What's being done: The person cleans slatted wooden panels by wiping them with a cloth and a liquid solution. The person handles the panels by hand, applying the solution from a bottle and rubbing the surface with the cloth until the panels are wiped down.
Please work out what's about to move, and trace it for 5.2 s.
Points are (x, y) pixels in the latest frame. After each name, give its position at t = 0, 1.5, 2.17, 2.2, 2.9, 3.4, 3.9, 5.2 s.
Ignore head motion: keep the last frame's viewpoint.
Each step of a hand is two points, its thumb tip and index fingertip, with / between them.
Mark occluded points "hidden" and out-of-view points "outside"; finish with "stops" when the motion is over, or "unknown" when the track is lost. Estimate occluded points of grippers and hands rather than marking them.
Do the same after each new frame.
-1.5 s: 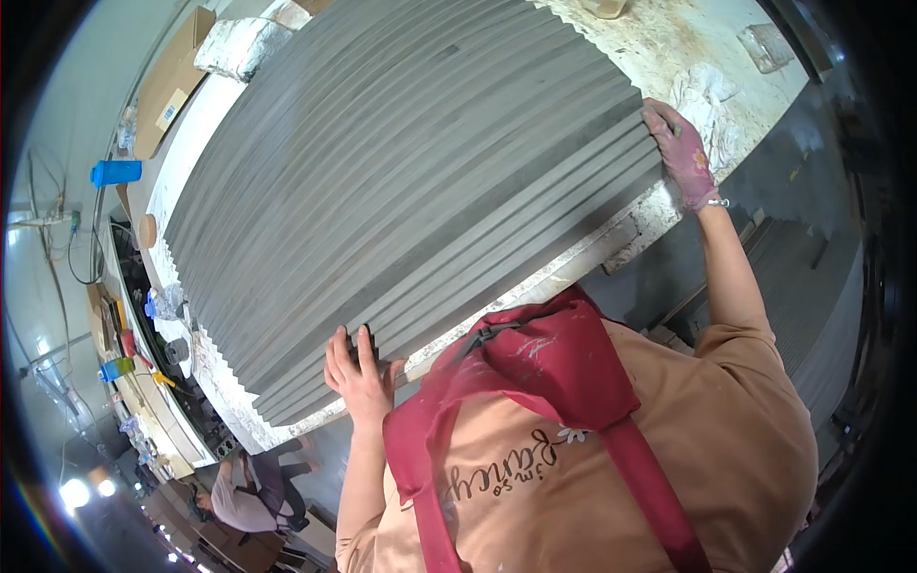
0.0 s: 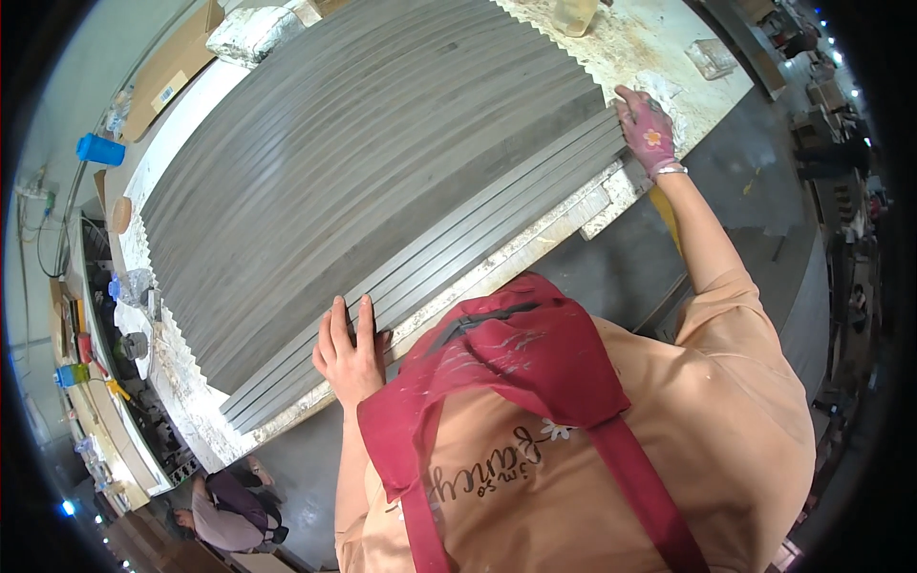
small bunch of gray wooden panels: (444, 258) (406, 269) (392, 286) (389, 288) (389, 302) (419, 273) (439, 271) (409, 282)
left hand: (378, 337)/(364, 300) (378, 332)/(358, 286) (383, 326)/(363, 283) (383, 325)/(363, 282) (366, 348)/(319, 299) (360, 358)/(320, 313) (359, 362)/(330, 331) (355, 345)/(330, 298)
right hand: (618, 105)/(620, 92) (541, 126)/(545, 99) (554, 115)/(552, 90) (555, 114)/(553, 90) (561, 121)/(556, 94) (604, 138)/(613, 120) (527, 239)/(532, 252) (504, 240)/(517, 241)

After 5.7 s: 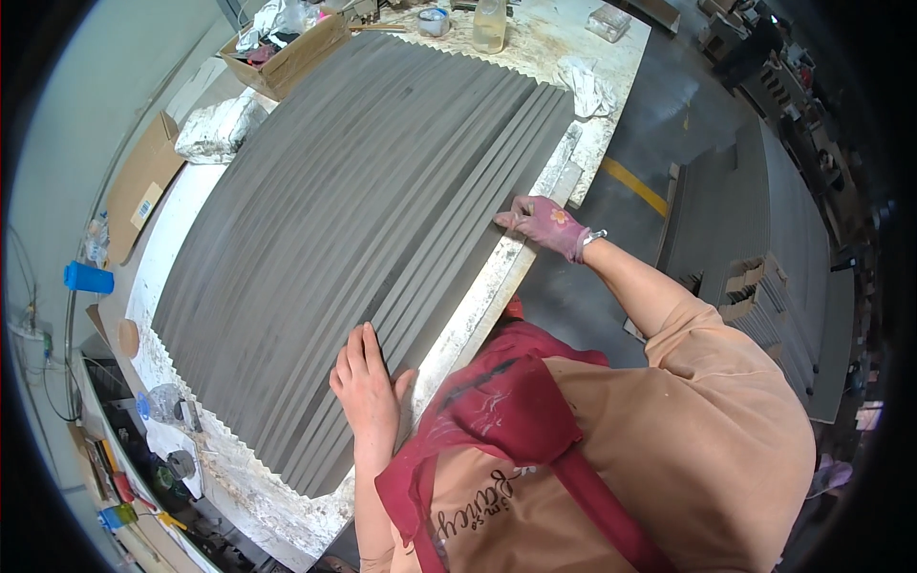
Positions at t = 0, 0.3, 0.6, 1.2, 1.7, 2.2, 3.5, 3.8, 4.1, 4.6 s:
small bunch of gray wooden panels: (444, 272) (444, 266) (442, 267) (439, 275) (400, 336) (374, 362) (438, 272) stops
gray sanding block: (191, 415) (191, 415) (191, 415) (191, 415) (191, 415) (193, 423) (475, 182) (487, 168) (503, 145) (488, 162)
left hand: (406, 376)/(365, 329) (405, 378)/(364, 331) (409, 377)/(367, 329) (412, 376)/(370, 329) (424, 359)/(388, 316) (401, 368)/(380, 342) (392, 402)/(349, 362) (396, 401)/(352, 361) unknown
right hand: (509, 226)/(522, 230) (502, 235)/(514, 237) (493, 260)/(502, 260) (496, 260)/(507, 262) (369, 268)/(361, 251) (186, 427)/(187, 417) (485, 187)/(467, 157) (493, 176)/(478, 148) (506, 160)/(494, 134) (494, 167)/(482, 141)

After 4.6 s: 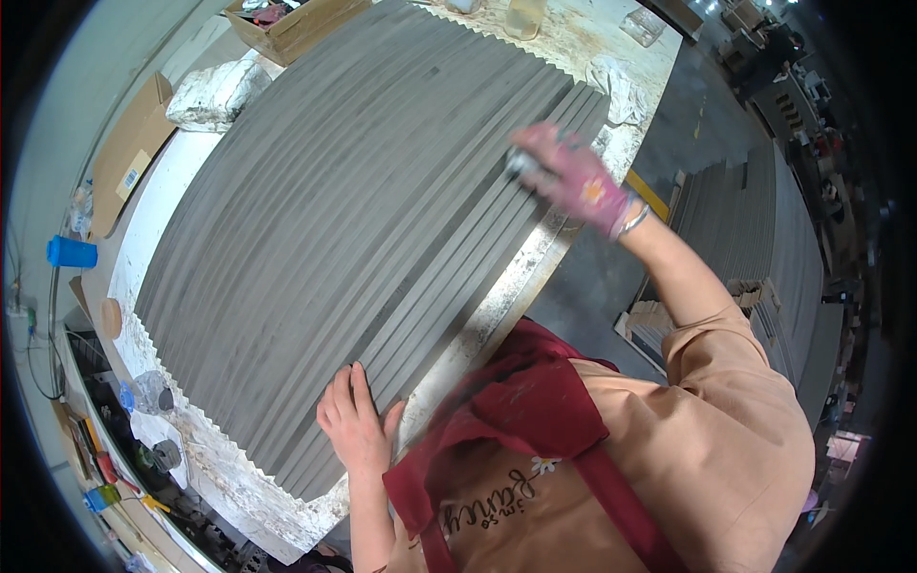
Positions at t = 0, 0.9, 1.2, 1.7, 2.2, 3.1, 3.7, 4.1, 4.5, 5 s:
large batch of gray wooden panels: (332, 212) (332, 212) (332, 212) (332, 212) (332, 212) (332, 212) (332, 212) (332, 212) (332, 212) (353, 203)
small bunch of gray wooden panels: (447, 272) (449, 264) (455, 270) (456, 270) (442, 289) (417, 323) (408, 332) (442, 317) (439, 299) (473, 253)
gray sanding block: (520, 163) (575, 218) (576, 224) (553, 126) (539, 131) (554, 120) (560, 126) (565, 119) (547, 132) (542, 136)
right hand: (527, 171)/(518, 140) (595, 213)/(561, 191) (594, 213)/(560, 199) (556, 140)/(554, 109) (542, 141)/(532, 112) (563, 111)/(552, 95) (576, 130)/(552, 109) (583, 127)/(562, 102) (547, 117)/(542, 101) (550, 118)/(543, 107)

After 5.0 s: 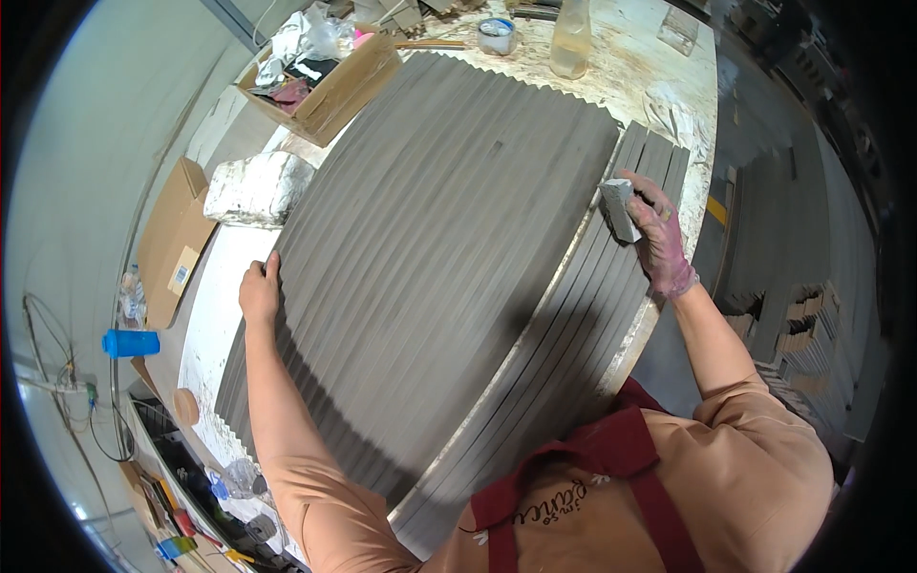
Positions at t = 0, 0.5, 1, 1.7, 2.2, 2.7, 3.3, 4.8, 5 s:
large batch of gray wooden panels: (423, 272) (464, 309) (461, 325) (450, 336) (450, 336) (450, 336) (450, 336) (445, 292) (406, 298)
small bunch of gray wooden panels: (566, 351) (571, 371) (572, 378) hidden hidden hidden hidden hidden hidden
gray sanding block: (620, 209) (638, 197) (640, 173) (468, 404) (352, 503) (274, 504) stops
left hand: (275, 255)/(266, 271) (320, 310)/(305, 324) (313, 305)/(307, 315) (475, 457)/(445, 436) (372, 522)/(358, 509) (277, 506)/(270, 512) (346, 570)/(337, 565) (464, 502)/(409, 499) (471, 489)/(422, 484)
right hand: (633, 201)/(618, 178) (659, 186)/(625, 171) (657, 168)/(628, 157) (478, 437)/(441, 377) (441, 482)/(408, 430) (550, 375)/(531, 353) (615, 319)/(601, 308) (658, 136)/(664, 115) (683, 93)/(671, 90)

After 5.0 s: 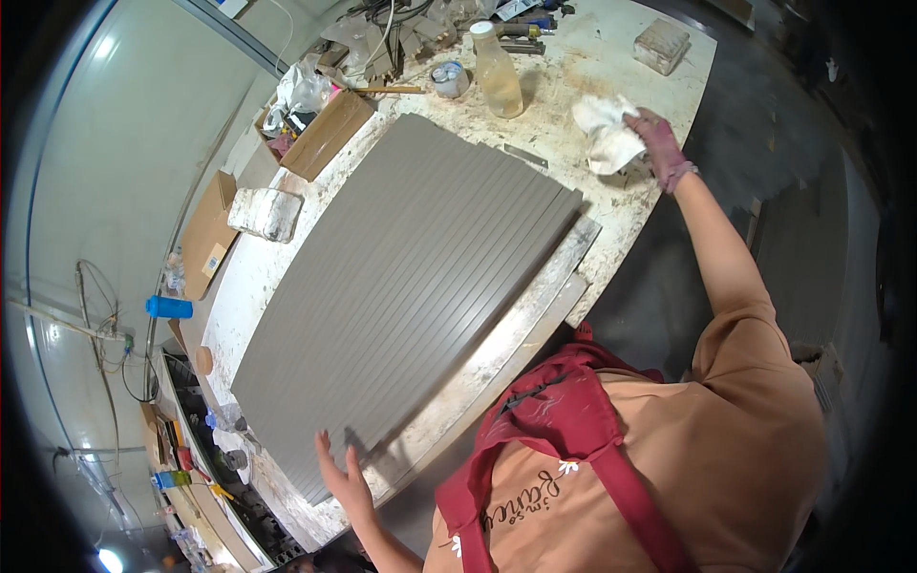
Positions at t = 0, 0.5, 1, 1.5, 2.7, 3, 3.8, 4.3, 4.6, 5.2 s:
stained white cloth: (609, 135) (631, 153) (722, 125) (634, 154) (529, 275) (541, 293) (375, 523) outside outside (278, 560)
left hand: (356, 448)/(323, 432) (552, 182)/(551, 177) (579, 155)/(574, 152) (505, 112)/(515, 129) (483, 234)/(511, 217) (505, 265)/(498, 252) unknown
right hand: (625, 121)/(622, 116) (606, 131)/(588, 133) (681, 54)/(670, 57) (661, 105)/(656, 70) (573, 230)/(541, 213) (565, 267)/(535, 262) (425, 461)/(411, 454) (336, 550)/(330, 533) (310, 561)/(307, 547) (302, 531)/(300, 518)

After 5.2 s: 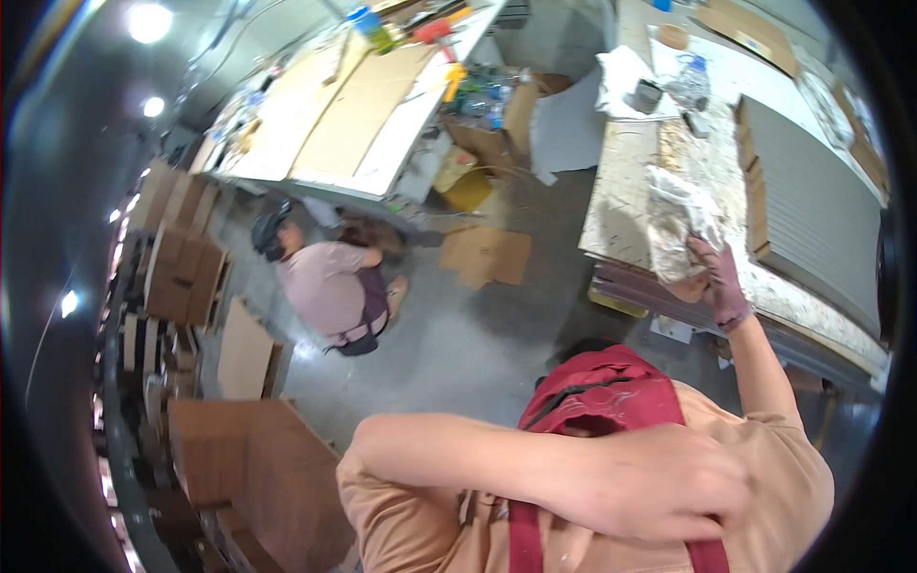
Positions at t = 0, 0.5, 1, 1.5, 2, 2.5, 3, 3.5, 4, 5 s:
stained white cloth: (679, 222) (680, 222) (708, 239) (710, 259) (698, 255) (691, 281) (681, 299) (695, 274) (699, 272) (704, 257)
blue drinking bottle: (662, 4) (662, 4) (662, 4) (662, 4) (662, 4) (662, 4) outside outside outside outside
left hand: (706, 539)/(712, 517) (390, 235)/(399, 235) (511, 94)/(518, 92) outside/(632, 2) outside outside outside outside outside outside
right hand: (696, 244)/(689, 230) (679, 255)/(690, 240) (701, 251)/(712, 251) (704, 272)/(712, 269) (685, 250)/(696, 259) (672, 276)/(674, 296) (662, 293)/(666, 308) (673, 268)/(681, 286) (676, 265)/(684, 285) (687, 256)/(696, 274)

